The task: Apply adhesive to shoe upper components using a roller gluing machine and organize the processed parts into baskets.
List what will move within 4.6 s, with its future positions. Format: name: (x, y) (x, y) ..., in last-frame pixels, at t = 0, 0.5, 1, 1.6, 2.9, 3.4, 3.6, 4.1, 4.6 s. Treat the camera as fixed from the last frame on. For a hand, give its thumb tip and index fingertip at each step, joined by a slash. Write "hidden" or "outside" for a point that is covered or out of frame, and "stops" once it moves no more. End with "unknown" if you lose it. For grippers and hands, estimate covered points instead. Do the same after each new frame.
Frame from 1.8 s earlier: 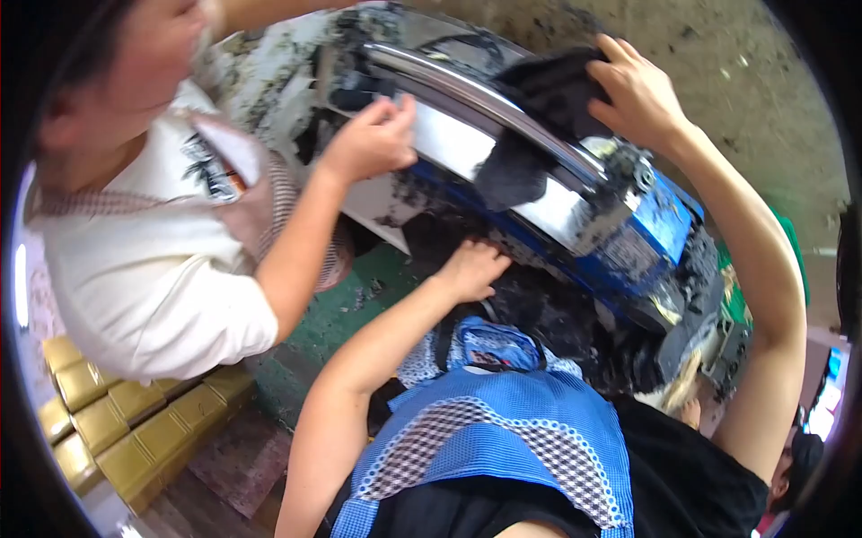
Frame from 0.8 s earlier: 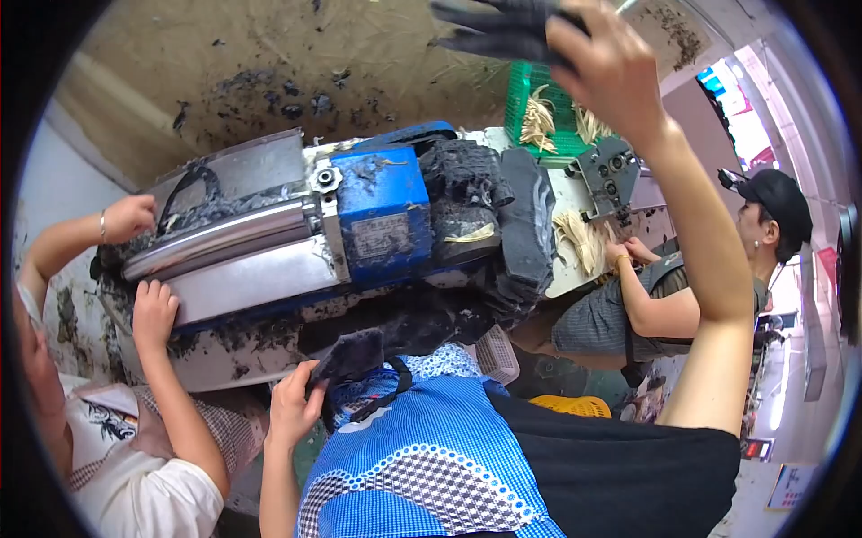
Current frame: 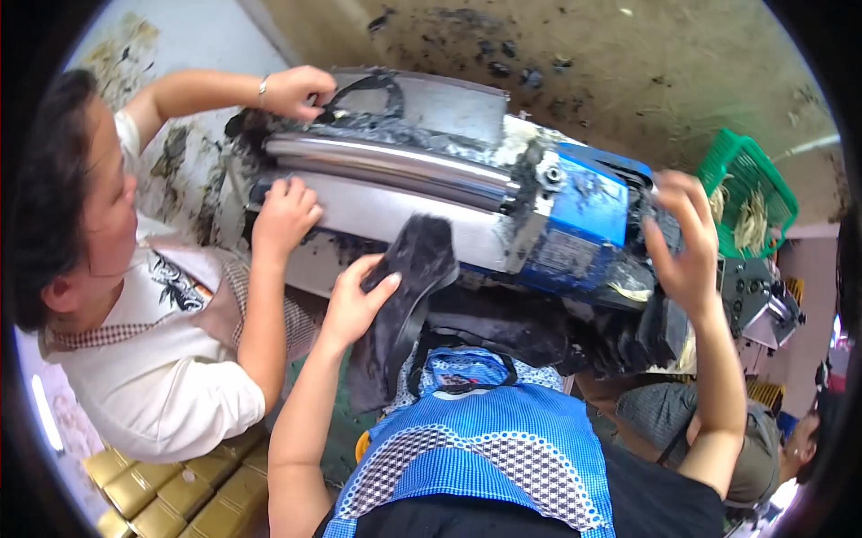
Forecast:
dark shoe upper piece: (407, 299) (413, 227) (419, 182) (448, 73) (402, 79) outside hidden hidden hidden
dark shoe upper piece: hidden (498, 311) (509, 334) (406, 280) (430, 120) (452, 19) (452, 39) hidden hidden
dark shoe upper piece: hidden hidden hidden (480, 315) (479, 300) (427, 275) (426, 247) (414, 204) (430, 115)
left hand: (401, 278)/(395, 259) (441, 319)/(438, 310) (493, 337)/(501, 325) (398, 284)/(397, 246) (438, 329)/(441, 301) (421, 239)/(412, 227) (406, 247)/(400, 229) (498, 312)/(501, 291) (450, 340)/(455, 319)
right hand: (645, 224)/(652, 198) (421, 137)/(440, 142) (453, 132)/(447, 120) outside (461, 60)/(443, 35) outside (483, 79)/(482, 78) (460, 123)/(466, 108) (466, 61)/(470, 42)

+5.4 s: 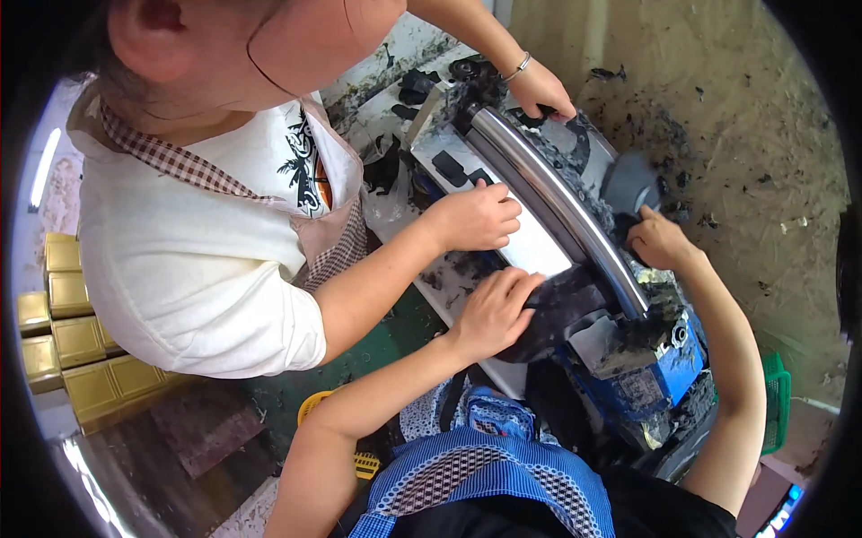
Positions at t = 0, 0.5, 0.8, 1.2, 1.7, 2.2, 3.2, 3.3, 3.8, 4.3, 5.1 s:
dark shoe upper piece: (555, 309) (579, 268) (640, 276) (700, 294) (730, 447) (711, 454) hidden hidden hidden hidden hidden
dark shoe upper piece: hidden hidden (561, 421) (561, 421) (548, 400) (564, 387) (552, 289) (570, 283) (650, 255) (690, 159) (613, 246)
dark shoe upper piece: hidden hidden hidden hidden hidden (533, 374) (533, 374) (518, 375) (501, 350) (529, 326) (564, 263)
left hand: (530, 316)/(538, 284) (536, 407)/(560, 394) (521, 401)/(554, 385) (509, 392)/(532, 373) (512, 388)/(526, 374) (499, 379)/(514, 353) (536, 375)/(546, 360) (527, 380)/(538, 371) (480, 370)/(496, 345) (546, 313)/(540, 281) (490, 358)/(491, 339)
right hand: (642, 241)/(640, 243) (660, 248)/(669, 226) (687, 285)/(700, 275) (748, 315)/(757, 307) (679, 493)/(684, 482) (678, 480)/(698, 471) (626, 242)/(625, 228) (629, 256)/(628, 241) (695, 249)/(695, 228) (722, 153)/(721, 137) (598, 300)/(604, 291)

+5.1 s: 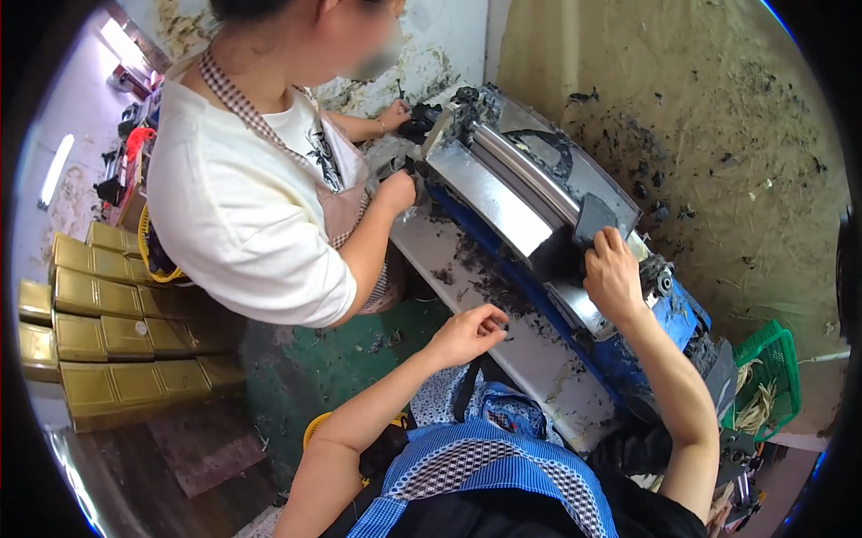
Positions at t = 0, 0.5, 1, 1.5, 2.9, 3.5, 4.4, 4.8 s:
dark shoe upper piece: (559, 253) (594, 250) (557, 317) (712, 358) hidden hidden hidden hidden
stack of grey-backed shoe uppers: (660, 430) (660, 430) (660, 430) (660, 430) (662, 454) (617, 469) outside outside
left hand: (502, 334)/(501, 319) (553, 269)/(545, 254) (568, 325)/(576, 291) (741, 374)/(741, 357) (678, 452)/(692, 424) (618, 457)/(612, 450) outside outside
right hand: (591, 269)/(595, 262) (554, 330)/(561, 324) (512, 437)/(520, 427) (591, 506)/(600, 502) (647, 459)/(643, 439) (603, 494)/(609, 482) outside outside

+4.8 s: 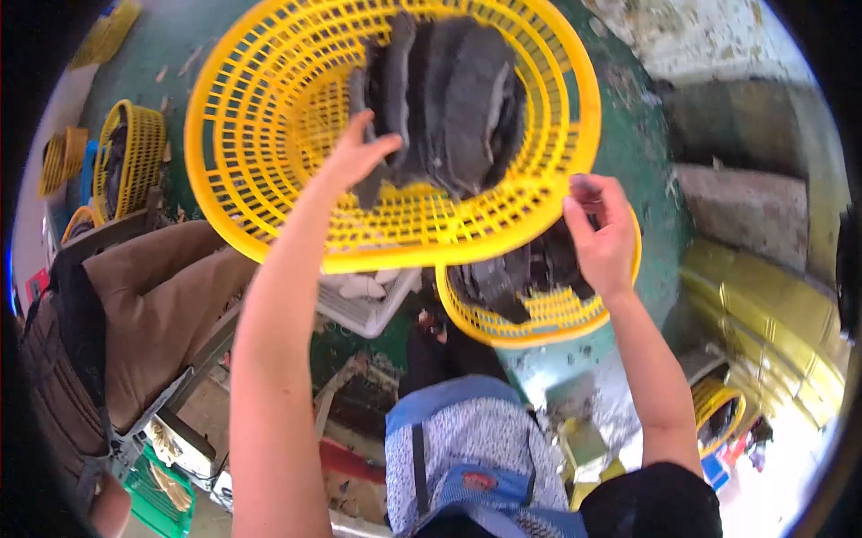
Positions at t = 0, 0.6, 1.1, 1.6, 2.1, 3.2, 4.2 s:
stack of grey-backed shoe uppers: (438, 108) (436, 149) stops
stack of black shoe uppers: (492, 282) (492, 282) (495, 250) (491, 256) (516, 245) (571, 248) (567, 322)
left hand: (397, 139)/(367, 113) (436, 353)/(435, 332) (471, 285)/(433, 270) (488, 300)/(464, 284) (506, 266)/(475, 258) (580, 255)/(540, 240) (579, 420)/(529, 339)
right hand: (570, 203)/(577, 183) (522, 340)/(529, 323) (507, 298)/(516, 282) (473, 313)/(492, 275) (514, 261)/(511, 249) (584, 246)/(575, 245) (614, 336)/(613, 294)

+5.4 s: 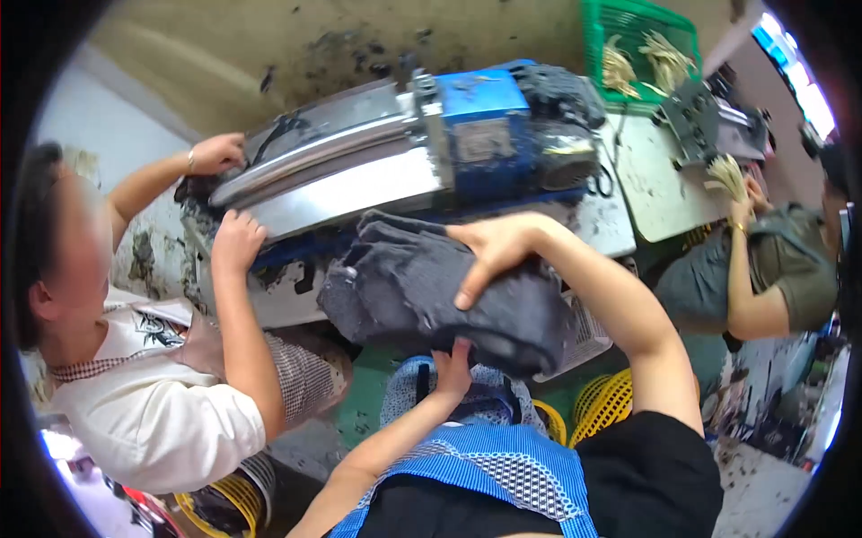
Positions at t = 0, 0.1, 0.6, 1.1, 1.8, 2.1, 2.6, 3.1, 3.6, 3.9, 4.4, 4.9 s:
stack of black shoe uppers: (444, 289) (441, 287) (430, 275) (441, 247) stops
dark shoe upper piece: hidden hidden (422, 279) (436, 222) (360, 222) (336, 198) (309, 110) (340, 126) (303, 116) (276, 95) hidden hidden
dark shoe upper piece: hidden hidden hidden hidden hidden (452, 265) (365, 267) (361, 220) (330, 166) (313, 98) (302, 90) hidden
dark shoe upper piece: hidden hidden hidden hidden hidden hidden hidden hidden (482, 282) (396, 243) (361, 241) (342, 204)
left hand: (480, 342)/(473, 323) (443, 317)/(444, 304) (419, 330)/(425, 334) (423, 247)/(412, 214) (344, 265)/(326, 248) (472, 271)/(474, 256) (358, 255)/(350, 243) (389, 243)/(381, 216) (440, 311)/(447, 292) (373, 296)/(364, 273) (342, 232)/(334, 224) (454, 274)/(444, 243)
right hand: (476, 311)/(461, 252) (431, 283)/(431, 244) (473, 289)/(471, 241) (466, 196)/(449, 169) (327, 146)/(354, 147) (342, 126)/(330, 117) (306, 64)/(278, 59) (364, 135)/(373, 127) (337, 101)/(327, 93) (314, 60)/(315, 54) (310, 35)/(305, 30) (353, 116)/(347, 103)

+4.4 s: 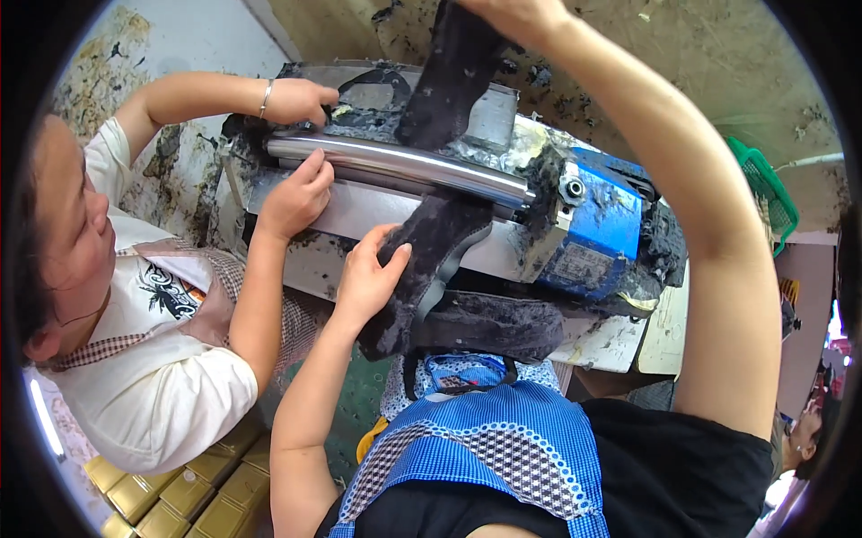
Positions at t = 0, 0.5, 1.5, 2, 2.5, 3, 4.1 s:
dark shoe upper piece: (424, 266) (424, 212) (475, 41) (480, 88) hidden hidden hidden
dark shoe upper piece: hidden hidden (431, 269) (436, 216) (460, 155) (550, 124) (645, 339)
dark shoe upper piece: hidden hidden hidden hidden (496, 330) (517, 324) (425, 272)
left hand: (412, 249)/(406, 230) (486, 340)/(496, 314) (431, 228)/(425, 209) (462, 324)/(463, 287) (451, 339)/(463, 325) (474, 333)/(497, 319) (413, 273)/(412, 243)
right hand: (500, 14)/(497, 3) (487, 132)/(487, 109) outside (475, 133)/(488, 125) (487, 125)/(486, 112) (579, 132)/(588, 104) (674, 320)/(684, 308)

